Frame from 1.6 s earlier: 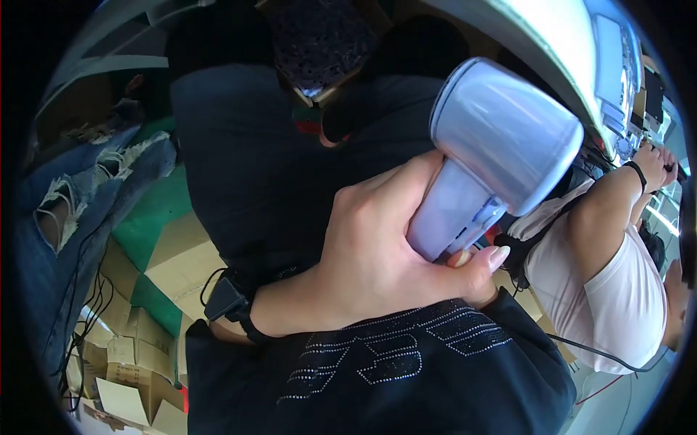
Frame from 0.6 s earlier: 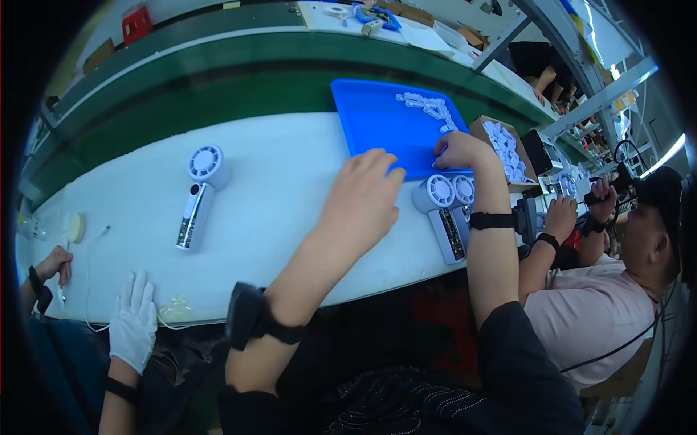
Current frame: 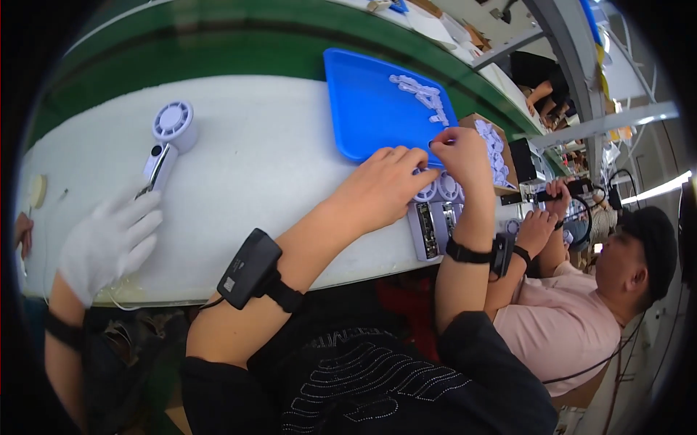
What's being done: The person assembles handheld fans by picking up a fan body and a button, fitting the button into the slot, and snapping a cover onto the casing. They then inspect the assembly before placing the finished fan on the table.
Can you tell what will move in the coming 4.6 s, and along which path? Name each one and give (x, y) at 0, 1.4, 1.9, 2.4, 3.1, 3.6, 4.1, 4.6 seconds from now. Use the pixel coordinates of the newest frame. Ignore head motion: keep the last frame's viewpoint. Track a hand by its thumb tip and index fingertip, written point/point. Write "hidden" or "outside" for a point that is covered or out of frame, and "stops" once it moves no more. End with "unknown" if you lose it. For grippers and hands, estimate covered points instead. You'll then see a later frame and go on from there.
lavender handheld fan: (425, 215) (350, 250) (348, 255) (364, 258) (341, 227) (336, 228) (204, 152) (202, 173)
small lavender button cover: (446, 142) (354, 245) (352, 253) (364, 255) (349, 223) (348, 224) (196, 156) (212, 160)
left hand: (404, 200)/(433, 174) (333, 249)/(339, 234) (335, 255)/(341, 247) (338, 259)/(348, 247) (328, 238)/(345, 213) (324, 241)/(348, 205) (219, 189)/(199, 159) (422, 193)/(439, 158)
right hand: (435, 147)/(438, 142) (365, 260)/(365, 243) (365, 265)/(363, 249) (365, 270)/(370, 251) (349, 247)/(360, 223) (341, 249)/(365, 222) (459, 134)/(463, 131) (446, 135)/(448, 128)

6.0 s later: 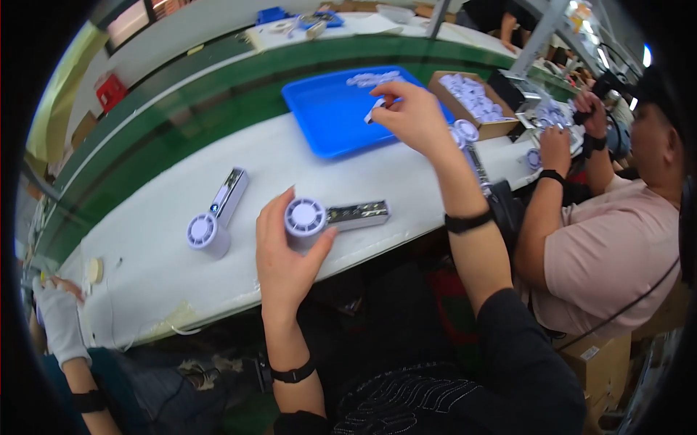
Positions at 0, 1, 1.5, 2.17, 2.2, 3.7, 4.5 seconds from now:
lavender handheld fan: (332, 217) (343, 222) (344, 221) (339, 223) (339, 222) (326, 219) (327, 273)
small lavender button cover: (375, 111) (353, 219) (355, 220) (355, 217) (354, 216) (352, 243) (344, 295)
left hand: (326, 231)/(288, 192) (338, 231)/(345, 216) (336, 231)/(340, 215) (331, 239)/(344, 208) (331, 238)/(343, 208) (322, 235)/(335, 224) (398, 340)/(352, 251)
right hand: (373, 116)/(373, 102) (368, 225)/(358, 215) (365, 233)/(359, 207) (366, 238)/(360, 203) (365, 237)/(360, 202) (358, 258)/(347, 248) (347, 322)/(337, 292)

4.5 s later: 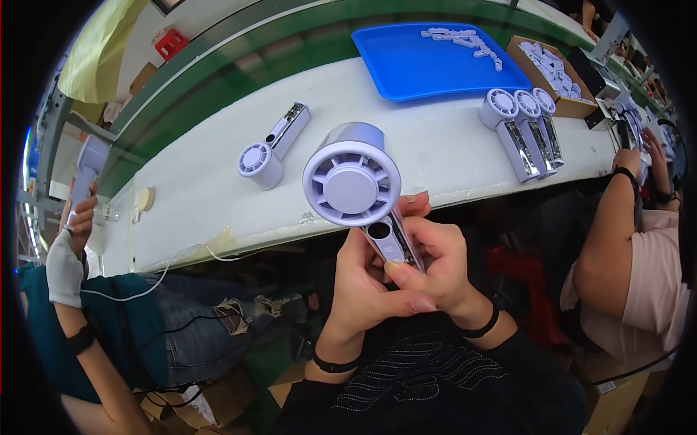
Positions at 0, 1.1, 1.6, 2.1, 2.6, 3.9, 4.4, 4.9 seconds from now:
lavender handheld fan: (370, 212) (363, 256) (374, 265) (379, 244) (379, 249) (383, 242) (373, 248) (240, 137)
small lavender button cover: (384, 239) hidden hidden hidden hidden (395, 268) (334, 227) (247, 167)
left hand: (429, 299)/(401, 195) (393, 275)/(393, 224) (405, 302)/(416, 249) (385, 278)/(421, 224) (382, 272)/(417, 244) (377, 284)/(414, 228) (369, 280)/(401, 246) (252, 130)/(220, 116)
right hand: (382, 270)/(379, 238) (370, 307)/(369, 287) (377, 309)/(372, 273) (382, 310)/(390, 281) (371, 306)/(384, 284) (381, 292)/(396, 278) (377, 307)/(390, 285) (395, 24)/(420, 22)

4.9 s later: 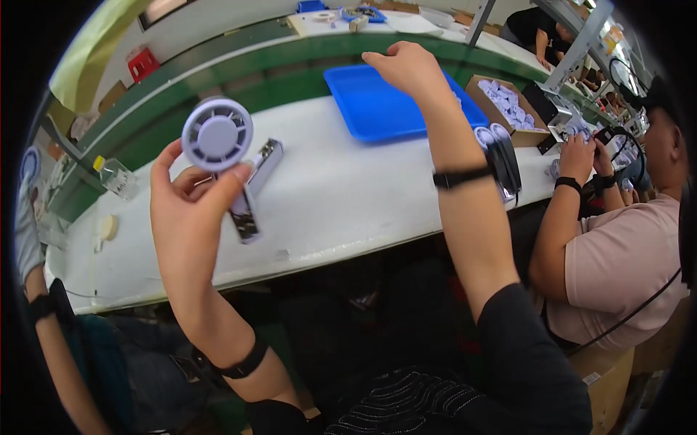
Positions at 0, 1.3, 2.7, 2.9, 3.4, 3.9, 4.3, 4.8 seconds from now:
lavender handheld fan: (229, 169) (191, 204) stops
lavender handheld fan: (485, 147) (422, 192) (364, 216) (362, 217) (359, 217) (357, 219) (360, 218) (354, 219)
small lavender button cover: (236, 200) (185, 206) stops
small lavender button cover: hidden (447, 178) (372, 227) (372, 224) (374, 223) (373, 223) (373, 218) (367, 214)
left hand: (238, 163)/(201, 146) (407, 205)/(397, 161) (352, 236)/(361, 220) (353, 236)/(362, 220) (354, 238)/(366, 214) (354, 239)/(358, 214) (354, 236)/(362, 204) (357, 231)/(360, 183)
right hand: (370, 66)/(391, 65) (460, 185)/(460, 173) (376, 237)/(377, 221) (377, 236)/(377, 219) (379, 240)/(375, 218) (378, 239)/(373, 216) (377, 231)/(372, 209) (370, 226)/(364, 207)

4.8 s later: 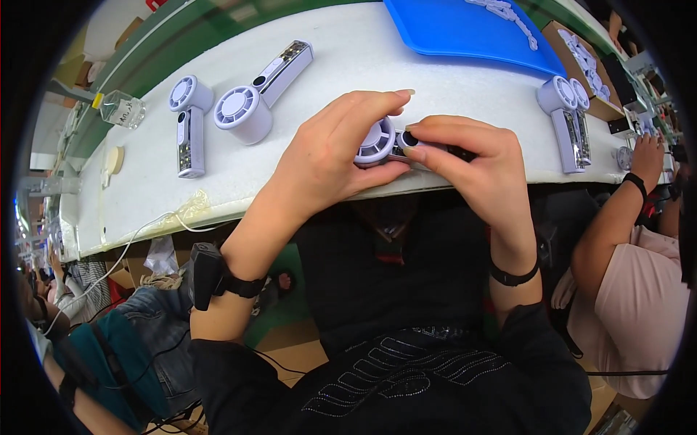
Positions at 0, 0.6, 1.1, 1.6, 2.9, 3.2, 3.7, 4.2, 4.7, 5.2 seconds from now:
lavender handheld fan: (399, 147) (402, 145) (405, 150) (403, 152) (398, 126) (390, 169) (372, 205) (381, 182) (136, 164) (152, 153)
small lavender button cover: (415, 141) (414, 137) (411, 147) (420, 146) (430, 142) (410, 208) (399, 216) (387, 223) hidden hidden
small lavender button cover: hidden hidden hidden hidden hidden hidden hidden hidden outside (464, 4)
left hand: (399, 161)/(413, 99) (401, 160)/(412, 115) (396, 161)/(404, 136) (398, 170)/(407, 139) (386, 147)/(416, 115) (409, 208)/(363, 124) (413, 245)/(414, 198) (371, 241)/(370, 146) (135, 153)/(120, 149) (161, 137)/(134, 121)
right hand: (417, 157)/(412, 132) (424, 149)/(421, 133) (430, 159)/(425, 142) (432, 172)/(435, 140) (426, 165)/(425, 135) (400, 234)/(389, 184) (376, 277)/(389, 252) (369, 256)/(385, 228) outside (473, 8)/(475, 6)

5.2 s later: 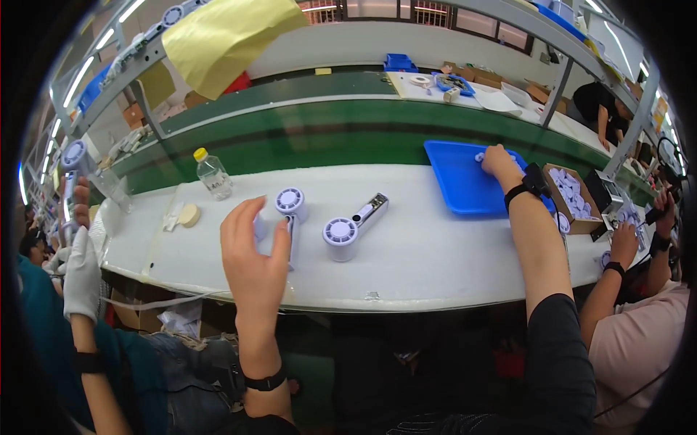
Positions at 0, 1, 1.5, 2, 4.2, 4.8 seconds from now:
lavender handheld fan: hidden (483, 265) (440, 278) (435, 280) (428, 272) (422, 280)
small lavender button cover: (480, 158) (505, 260) (460, 265) (439, 280) (426, 279) (428, 281)
left hand: (281, 226)/(263, 201) (458, 274)/(461, 232) (435, 291)/(440, 252) (422, 286)/(431, 268) (420, 293)/(429, 260) (416, 298)/(425, 271)
right hand: (487, 161)/(488, 158) (500, 270)/(504, 244) (453, 277)/(455, 245) (442, 284)/(449, 273) (429, 291)/(432, 275) (440, 287)/(437, 276)

